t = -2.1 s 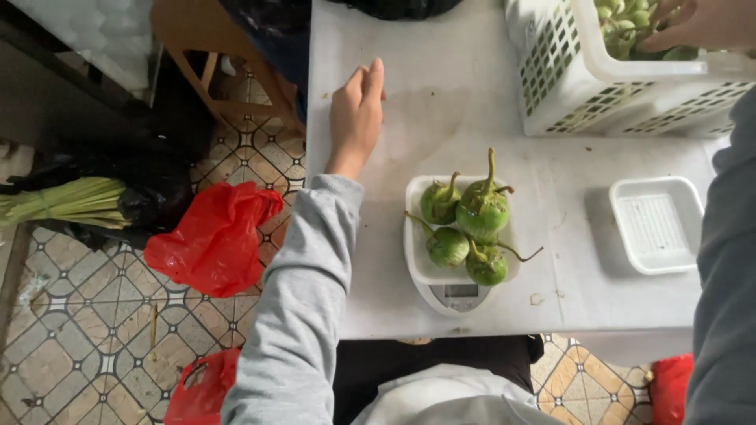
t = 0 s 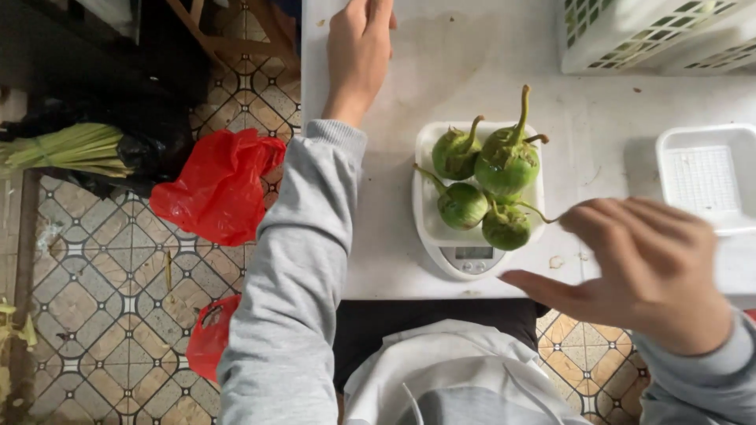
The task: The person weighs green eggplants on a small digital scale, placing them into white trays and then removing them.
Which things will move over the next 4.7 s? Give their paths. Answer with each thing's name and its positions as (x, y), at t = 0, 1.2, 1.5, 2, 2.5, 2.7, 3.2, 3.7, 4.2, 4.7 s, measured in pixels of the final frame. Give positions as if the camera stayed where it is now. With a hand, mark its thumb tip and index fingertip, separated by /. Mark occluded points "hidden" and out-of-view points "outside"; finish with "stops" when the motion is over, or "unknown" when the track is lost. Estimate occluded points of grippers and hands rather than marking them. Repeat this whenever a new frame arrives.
small green eggplant: (506, 228) (589, 237) (582, 239) (610, 226) (641, 225) (567, 232) (498, 231) (469, 213) stops
pale-bottomed green eggplant: (462, 205) (462, 205) (462, 205) (462, 205) (462, 205) (462, 205) (446, 210) (318, 309) (321, 250) (416, 215)
left hand: outside/(385, 37) (379, 16)/(379, 35) (380, 20)/(379, 39) (389, 5)/(375, 38) (531, 183)/(483, 156) (494, 238)/(447, 198) (459, 235)/(429, 191) (307, 355)/(310, 265) (304, 278)/(320, 228) (427, 241)/(393, 195)
right hand: (510, 266)/(572, 225) (572, 256)/(638, 227) (568, 254)/(617, 231) (597, 244)/(633, 220) (621, 242)/(673, 219) (549, 244)/(595, 209) (476, 245)/(517, 212) (535, 240)/(560, 217) (647, 203)/(651, 217) (594, 204)/(604, 208)

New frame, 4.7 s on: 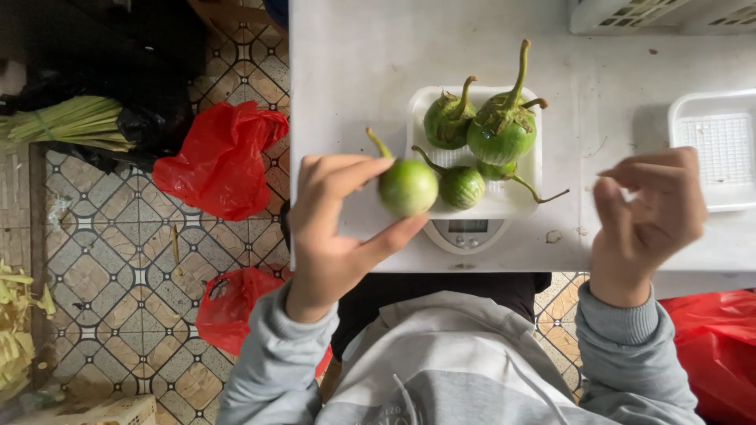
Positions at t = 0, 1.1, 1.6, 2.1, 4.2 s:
pale-bottomed green eggplant: (408, 187) (428, 163) stops
small thin-stemmed green eggplant: (497, 170) (752, 170) hidden hidden hidden
left hand: (420, 214)/(383, 165) (445, 191)/(409, 146) (405, 184)/(380, 130) (385, 179)/(374, 137) (442, 192)/(408, 142)
right hand: (601, 176)/(612, 180) outside outside outside (715, 12)/outside

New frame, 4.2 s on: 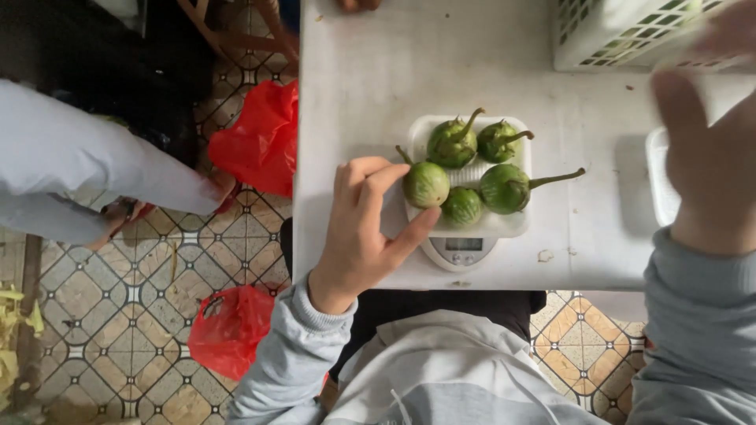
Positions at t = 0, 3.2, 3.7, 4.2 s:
left hand: (435, 213)/(404, 168) (376, 194)/(369, 156) (380, 200)/(373, 161) (397, 209)/(389, 163)
right hand: (669, 63)/(699, 37) outside unknown

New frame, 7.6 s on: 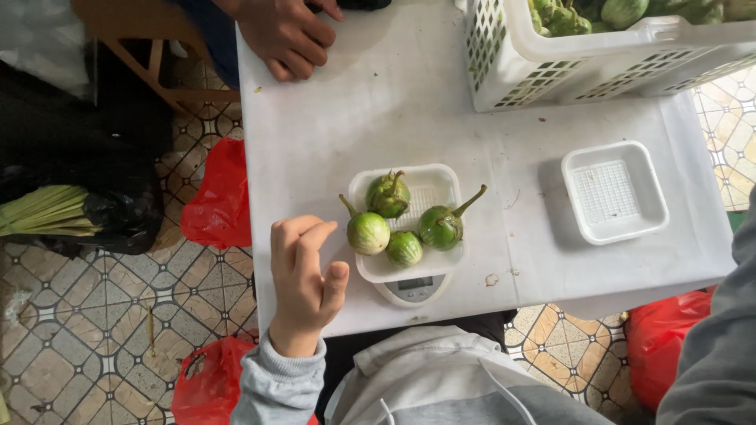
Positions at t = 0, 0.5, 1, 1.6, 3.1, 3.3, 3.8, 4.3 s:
round green eggplant: hidden hidden (462, 152) (418, 185) stops
left hand: (340, 272)/(337, 225) (340, 273)/(338, 228) (338, 267)/(333, 226) (337, 267)/(331, 229) (339, 273)/(335, 234) (340, 273)/(335, 235) (338, 279)/(311, 228) (373, 255)/(340, 217)

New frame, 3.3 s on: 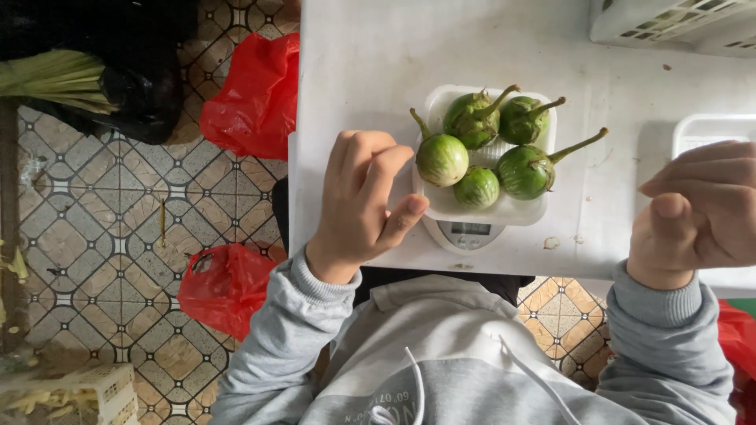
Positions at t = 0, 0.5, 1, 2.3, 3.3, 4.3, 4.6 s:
small green eggplant: (476, 188) (476, 188) (476, 188) (626, 195) (632, 176) (517, 146) (508, 150)
pale-bottomed green eggplant: (442, 159) (442, 159) (442, 159) (452, 175) (467, 181) stops
left hand: (418, 203)/(408, 158) (411, 210)/(387, 143) (447, 191)/(429, 135) (471, 201)/(463, 163) (476, 200)/(473, 161) (472, 170)/(465, 145) (473, 171)/(464, 147)
right hand: (673, 204)/(663, 194) (692, 207)/(671, 186) (654, 235)/(709, 181) (613, 235)/(661, 166) (618, 212)/(676, 166) (500, 178)/(538, 127) (515, 167)/(533, 128)

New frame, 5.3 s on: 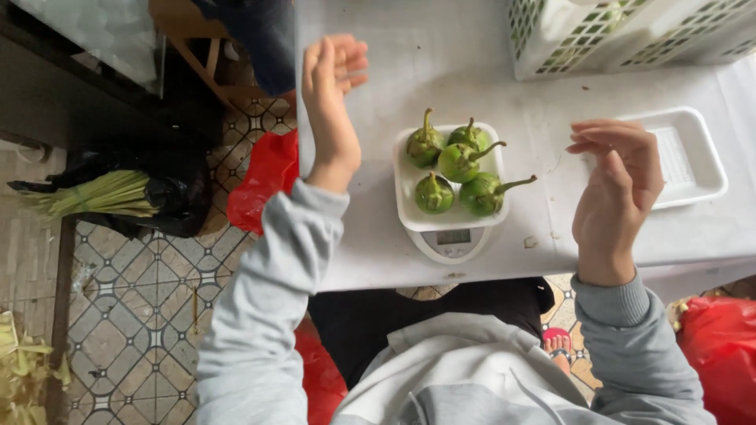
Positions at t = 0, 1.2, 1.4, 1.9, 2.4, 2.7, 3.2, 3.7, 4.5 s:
white foam tray: (451, 177) (451, 177) (451, 177) (453, 178) (454, 175) (442, 93) (423, 61) stops
white foam tray: (673, 157) (673, 157) (673, 157) (673, 157) (673, 157) (673, 157) (673, 157) (673, 157) (449, 165)
left hand: (324, 49)/(350, 44) (364, 66)/(452, 88) (330, 72)/(377, 80) (402, 195)/(401, 168) (409, 194)/(410, 161) (392, 122)/(395, 90) (383, 76)/(382, 56) (372, 70)/(364, 56) (407, 128)/(409, 97)
right hand: (607, 151)/(590, 138) (583, 187)/(570, 151) (617, 164)/(608, 143) (510, 172)/(497, 155) (507, 170)/(493, 150) (497, 92)/(484, 71) (467, 61)/(461, 48) (538, 114)/(574, 58) (454, 241)/(422, 165)

